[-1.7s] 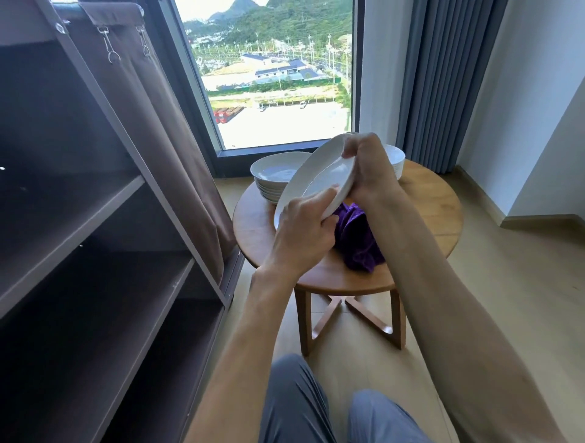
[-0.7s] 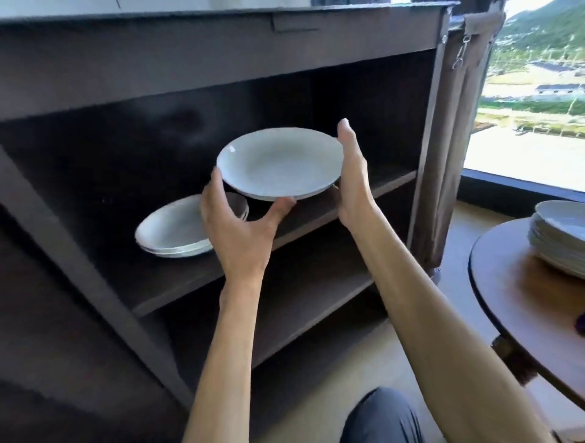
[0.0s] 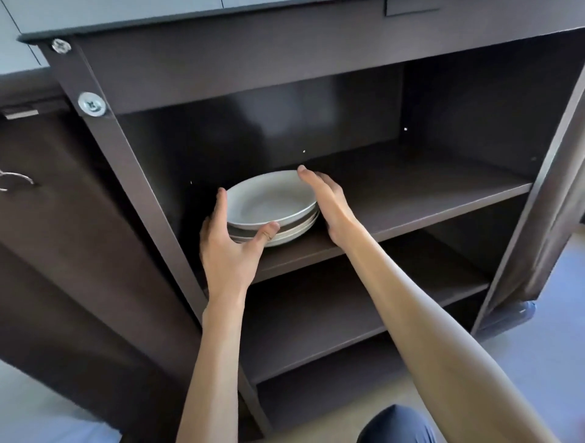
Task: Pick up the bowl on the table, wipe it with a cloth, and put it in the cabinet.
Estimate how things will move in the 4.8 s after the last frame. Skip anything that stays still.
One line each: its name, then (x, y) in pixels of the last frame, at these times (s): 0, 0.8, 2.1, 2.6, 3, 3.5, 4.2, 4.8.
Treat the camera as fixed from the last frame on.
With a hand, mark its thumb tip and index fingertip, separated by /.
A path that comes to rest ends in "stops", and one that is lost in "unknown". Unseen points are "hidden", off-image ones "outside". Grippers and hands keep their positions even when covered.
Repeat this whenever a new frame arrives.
white shallow bowl: (270, 198) (262, 209) hidden hidden hidden hidden hidden hidden
left hand: (273, 222)/(219, 186) (263, 225)/(217, 200) outside outside outside outside outside outside
right hand: (296, 168)/(304, 174) (292, 183)/(313, 185) outside outside outside outside outside outside

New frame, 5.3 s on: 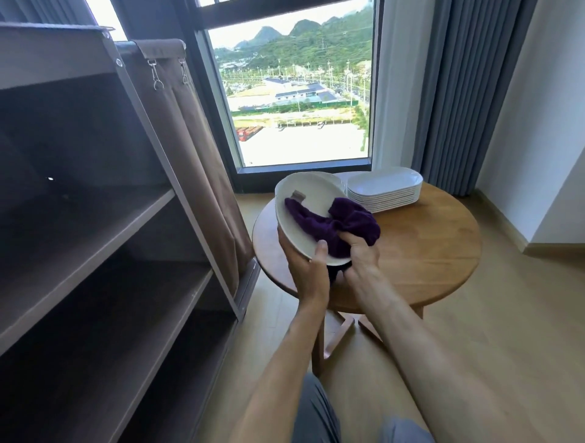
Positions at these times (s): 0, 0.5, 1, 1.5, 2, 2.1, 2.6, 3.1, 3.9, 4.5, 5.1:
white shallow bowl: (312, 212) (328, 243) (304, 212) (326, 240) (327, 212) (326, 214) (299, 218) (337, 237) (320, 229) (333, 252) (335, 220)
purple cloth: (335, 226) (343, 210) (318, 246) (352, 223) (327, 235) (333, 248) (312, 229) (314, 214) (323, 268) (342, 225) (333, 256)
left hand: (326, 243)/(290, 216) (316, 246)/(310, 218) (271, 208)/(283, 203) (310, 234)/(299, 209) (300, 200)/(298, 198) (299, 208)/(303, 207) (277, 223)/(276, 216) (302, 212)/(303, 206) (288, 221)/(297, 231) (308, 205)/(315, 219) (301, 220)/(312, 227)
right hand: (331, 236)/(342, 229) (347, 214)/(357, 183) (307, 219)/(304, 228) (342, 203)/(365, 200) (314, 201)/(310, 216) (307, 219)/(312, 229) (310, 243)/(310, 233) (308, 198)/(309, 189) (311, 262)/(307, 249) (339, 203)/(345, 196) (316, 251)/(312, 241)

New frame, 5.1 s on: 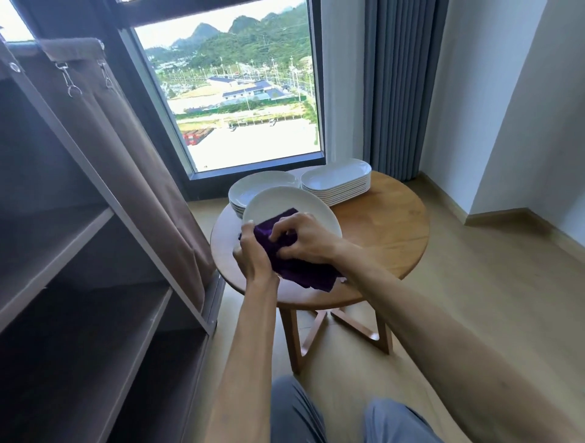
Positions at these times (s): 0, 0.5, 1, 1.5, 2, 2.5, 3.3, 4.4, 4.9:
white shallow bowl: (292, 219) (277, 221) (301, 235) (302, 237) (299, 240) (292, 213) (277, 169) (289, 212) (280, 212)
purple cloth: (292, 257) (330, 230) (329, 188) (332, 205) (324, 205) (347, 252) (313, 225) (339, 259) (318, 266)
left hand: (257, 224)/(269, 229) (248, 230)/(247, 217) (293, 259)/(292, 255) (292, 203)/(303, 207) (309, 219)/(312, 216) (279, 209)/(279, 197) (253, 194)/(283, 183) (258, 201)/(279, 203) unknown
right hand: (277, 253)/(271, 244) (327, 206)/(329, 207) (333, 162)/(324, 170) (316, 175)/(322, 186) (302, 169)/(309, 186) (334, 170)/(330, 173) (283, 195)/(277, 175) (320, 183)/(308, 186) (309, 207)/(303, 199)

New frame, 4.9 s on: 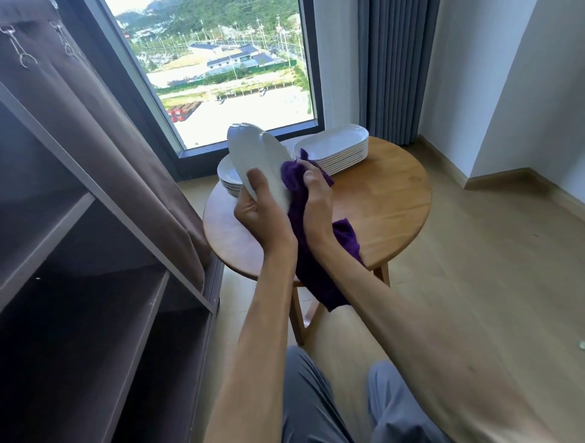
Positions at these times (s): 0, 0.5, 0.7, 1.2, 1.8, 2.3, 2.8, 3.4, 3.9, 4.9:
white shallow bowl: (271, 189) (262, 189) (275, 207) (271, 197) (274, 174) (133, 188) outside outside outside outside
purple cloth: (315, 242) (317, 240) (324, 231) (328, 252) (313, 250) stops
right hand: (302, 180)/(296, 171) (256, 150)/(250, 150) (271, 134)/(266, 145) (304, 172)/(301, 178) (311, 152)/(299, 140) (178, 155)/(170, 157) outside outside outside outside

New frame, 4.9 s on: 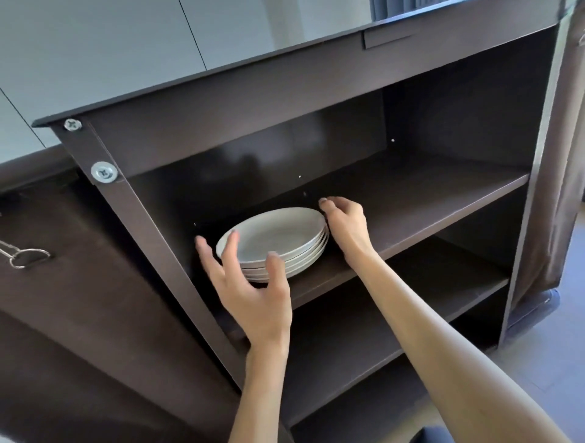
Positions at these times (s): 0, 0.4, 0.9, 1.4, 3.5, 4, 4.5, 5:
left hand: (272, 254)/(241, 230) (430, 226)/(433, 199) outside outside outside outside outside outside
right hand: (322, 199)/(324, 198) (442, 199)/(433, 194) outside outside unknown

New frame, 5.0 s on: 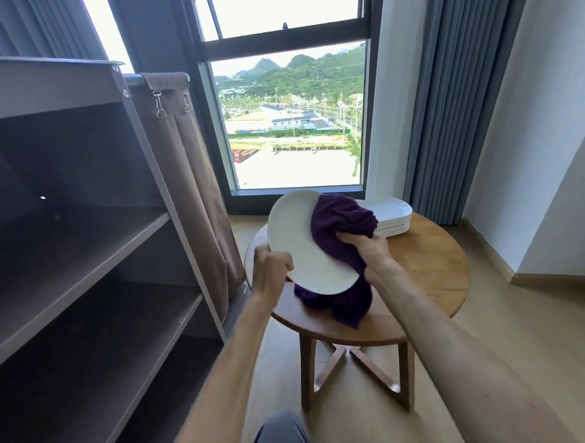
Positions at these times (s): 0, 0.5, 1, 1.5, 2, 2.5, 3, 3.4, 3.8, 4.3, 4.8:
white shallow bowl: (311, 242) (301, 229) (317, 252) (303, 243) (278, 199) (282, 232) (311, 231) (291, 210) (276, 237) (306, 246) (284, 229)
purple cloth: (343, 242) (330, 249) (334, 218) (318, 196) (285, 229) (313, 251) (321, 215) (301, 242) (319, 270) (313, 225) (312, 272)
left hand: (292, 268)/(294, 254) (302, 267)/(300, 244) (294, 271)/(291, 260) (287, 232)/(275, 204) (262, 197)/(265, 199) (257, 222)/(258, 214) (304, 216)/(288, 195) (280, 203)/(267, 203) (251, 232)/(261, 225) (278, 227)/(281, 219) (257, 220)/(269, 221)
right hand: (333, 235)/(343, 231) (319, 243)/(327, 243) (325, 221)/(337, 216) (304, 203)/(331, 173) (282, 216)/(264, 221) (311, 251)/(322, 236) (318, 207)/(324, 201) (284, 227)/(279, 223) (308, 267)/(314, 263) (304, 211)/(309, 207) (298, 263)/(312, 262)

